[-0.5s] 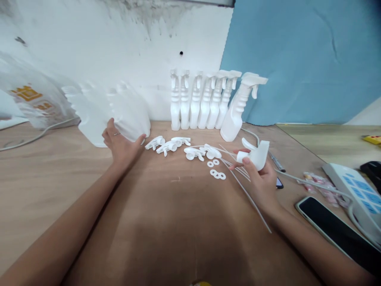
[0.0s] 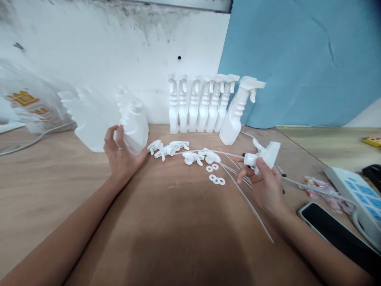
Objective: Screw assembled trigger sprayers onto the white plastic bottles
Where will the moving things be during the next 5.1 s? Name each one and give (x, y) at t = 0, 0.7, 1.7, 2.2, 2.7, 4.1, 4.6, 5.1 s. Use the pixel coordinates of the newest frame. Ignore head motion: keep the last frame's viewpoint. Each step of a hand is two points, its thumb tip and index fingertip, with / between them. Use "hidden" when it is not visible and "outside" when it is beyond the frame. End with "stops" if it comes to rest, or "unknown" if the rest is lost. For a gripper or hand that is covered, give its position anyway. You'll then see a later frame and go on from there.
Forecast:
white plastic bottle: (135, 130) (155, 150) (184, 174) (184, 178) (186, 181) (187, 183) (147, 192) (145, 193)
white trigger sprayer with tube: (266, 156) (279, 151) (239, 165) (237, 172) (238, 173) (236, 173) (212, 192) (211, 197)
left hand: (145, 146)/(122, 126) (149, 161)/(152, 142) (171, 187)/(182, 170) (172, 192)/(184, 173) (173, 194)/(185, 176) (172, 194)/(183, 175) (196, 201)/(203, 178) (195, 203)/(196, 192)
right hand: (258, 158)/(250, 156) (277, 152)/(262, 157) (233, 172)/(228, 167) (226, 182)/(229, 165) (227, 179)/(231, 166) (223, 179)/(225, 176) (200, 210)/(201, 196) (199, 214)/(203, 201)

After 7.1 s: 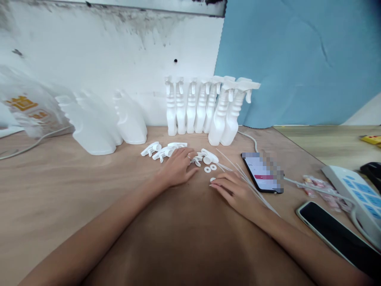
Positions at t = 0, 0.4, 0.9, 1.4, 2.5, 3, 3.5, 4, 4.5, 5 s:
white trigger sprayer: (194, 159) (183, 183) (193, 188) (195, 194) (201, 194) (198, 193) (199, 195) (196, 196) stops
small white ring washer: hidden (213, 182) (208, 187) (199, 193) (201, 190) (199, 191) (201, 193) hidden hidden hidden
thin translucent dip tube: hidden hidden (253, 190) (253, 190) (253, 190) (229, 171) (240, 169) (208, 152) (200, 153) (207, 144)
left hand: (198, 167)/(200, 156) (184, 192)/(194, 180) (193, 201)/(198, 187) (195, 201)/(203, 190) (192, 201)/(199, 190) (190, 201)/(198, 185) (199, 206)/(202, 189) (199, 203)/(205, 184) (199, 203)/(205, 186) (199, 203)/(204, 190)
right hand: (217, 185)/(211, 185) (220, 186)/(214, 186) (216, 189)/(208, 187) (214, 198)/(200, 193) (210, 196)/(205, 185) (234, 178)/(226, 169) (229, 169)/(225, 164) (201, 177)/(203, 190) (201, 181)/(206, 195) (202, 187)/(207, 194)

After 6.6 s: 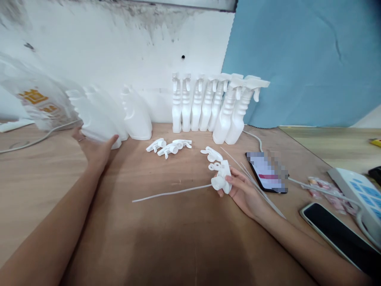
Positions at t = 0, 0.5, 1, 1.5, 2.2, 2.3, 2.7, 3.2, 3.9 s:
white plastic bottle: (96, 121) (147, 154) (149, 156) (179, 182) (180, 184) stops
white trigger sprayer: (222, 177) (266, 154) (269, 154) (227, 177) (228, 178) (228, 178) (229, 179) stops
thin translucent dip tube: (173, 193) (216, 153) (219, 152) hidden hidden hidden hidden hidden hidden
left hand: (117, 137)/(84, 125) (141, 166)/(139, 146) (142, 167)/(140, 147) (163, 193)/(178, 172) (163, 196)/(179, 174) stops
right hand: (225, 176)/(220, 173) (273, 153)/(269, 152) (276, 152)/(275, 151) (226, 177)/(224, 171) (219, 181)/(224, 174) (217, 185)/(224, 172) (219, 181)/(223, 174) (218, 183)/(222, 175) (215, 186)/(222, 192)

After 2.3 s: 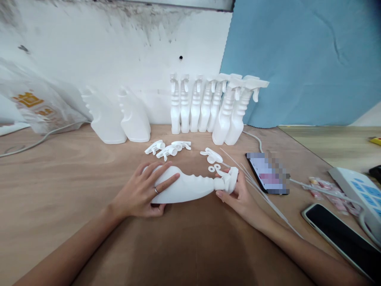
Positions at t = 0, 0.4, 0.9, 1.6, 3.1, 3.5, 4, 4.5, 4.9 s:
white plastic bottle: (180, 188) (181, 188) (181, 188) (180, 189) (177, 185) (184, 135) (208, 126) (211, 124) (211, 125)
white trigger sprayer: (229, 181) (230, 182) (230, 182) (230, 185) (235, 184) (197, 83) (212, 87) (220, 83) (220, 83)
left hand: (163, 199)/(179, 176) (163, 200)/(180, 176) (164, 200)/(180, 176) (162, 199)/(179, 179) (197, 203)/(202, 168) (183, 135)/(180, 131) (213, 119)/(205, 120) (217, 116)/(208, 116) (204, 155)/(214, 148)
right hand: (217, 187)/(224, 174) (219, 183)/(224, 175) (218, 185)/(223, 176) (215, 188)/(222, 194) (216, 190)/(216, 183) (218, 185)/(211, 176) (219, 184)/(213, 180) (218, 183)/(212, 181) (217, 184)/(211, 182)

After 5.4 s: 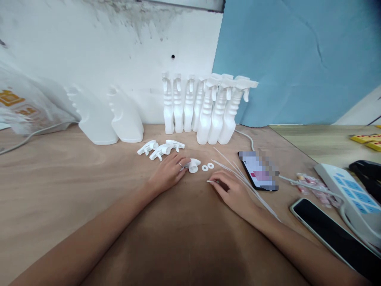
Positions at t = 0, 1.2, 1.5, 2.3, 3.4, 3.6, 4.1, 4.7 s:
white trigger sprayer: (192, 164) (198, 192) (198, 192) (198, 191) (199, 192) (200, 192) (199, 192) (197, 195)
small white ring washer: (209, 181) (199, 186) (198, 188) (197, 188) (199, 190) (199, 189) (200, 190) hidden
thin translucent dip tube: (248, 184) (248, 184) (248, 184) (225, 168) (261, 167) (251, 150) (223, 151) (184, 151)
left hand: (187, 167)/(191, 162) (191, 199)/(199, 188) (192, 199)/(201, 188) (190, 197)/(197, 188) (196, 200)/(198, 186) (197, 200)/(202, 191) (196, 201)/(201, 185) (197, 201)/(201, 189)
right hand: (214, 180)/(210, 183) (201, 200)/(198, 189) (203, 196)/(195, 191) (230, 169)/(229, 172) (233, 157)/(223, 157) (217, 157)/(210, 162) (203, 181)/(205, 187) (199, 186)/(203, 193)

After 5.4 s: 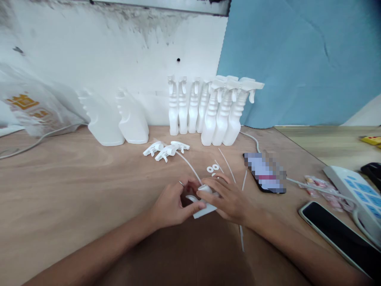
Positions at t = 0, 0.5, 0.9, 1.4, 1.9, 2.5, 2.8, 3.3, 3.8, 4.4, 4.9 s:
white plastic bottle: (133, 121) (133, 117) (139, 126) (158, 152) (175, 174) (185, 184) (186, 184) (187, 185) stops
white trigger sprayer: (204, 203) (258, 161) (257, 160) (274, 157) (275, 156) (233, 176) (234, 174) (236, 175) (236, 176) (236, 176) (238, 180)
thin translucent dip tube: (188, 164) (208, 162) (209, 164) (223, 161) (234, 170) hidden hidden hidden hidden hidden hidden
left hand: (204, 201)/(198, 185) (147, 130)/(117, 120) (149, 145)/(133, 126) (150, 167)/(154, 155) (159, 186)/(173, 180) (169, 197)/(183, 185) stops
right hand: (213, 195)/(197, 193) (248, 165)/(243, 161) (257, 159)/(250, 164) (278, 156)/(273, 159) (270, 156)/(272, 162) (226, 178)/(222, 174) (226, 179)/(225, 173) (226, 183)/(229, 168) (225, 183)/(230, 170) (224, 185)/(223, 171) (224, 183)/(230, 188)

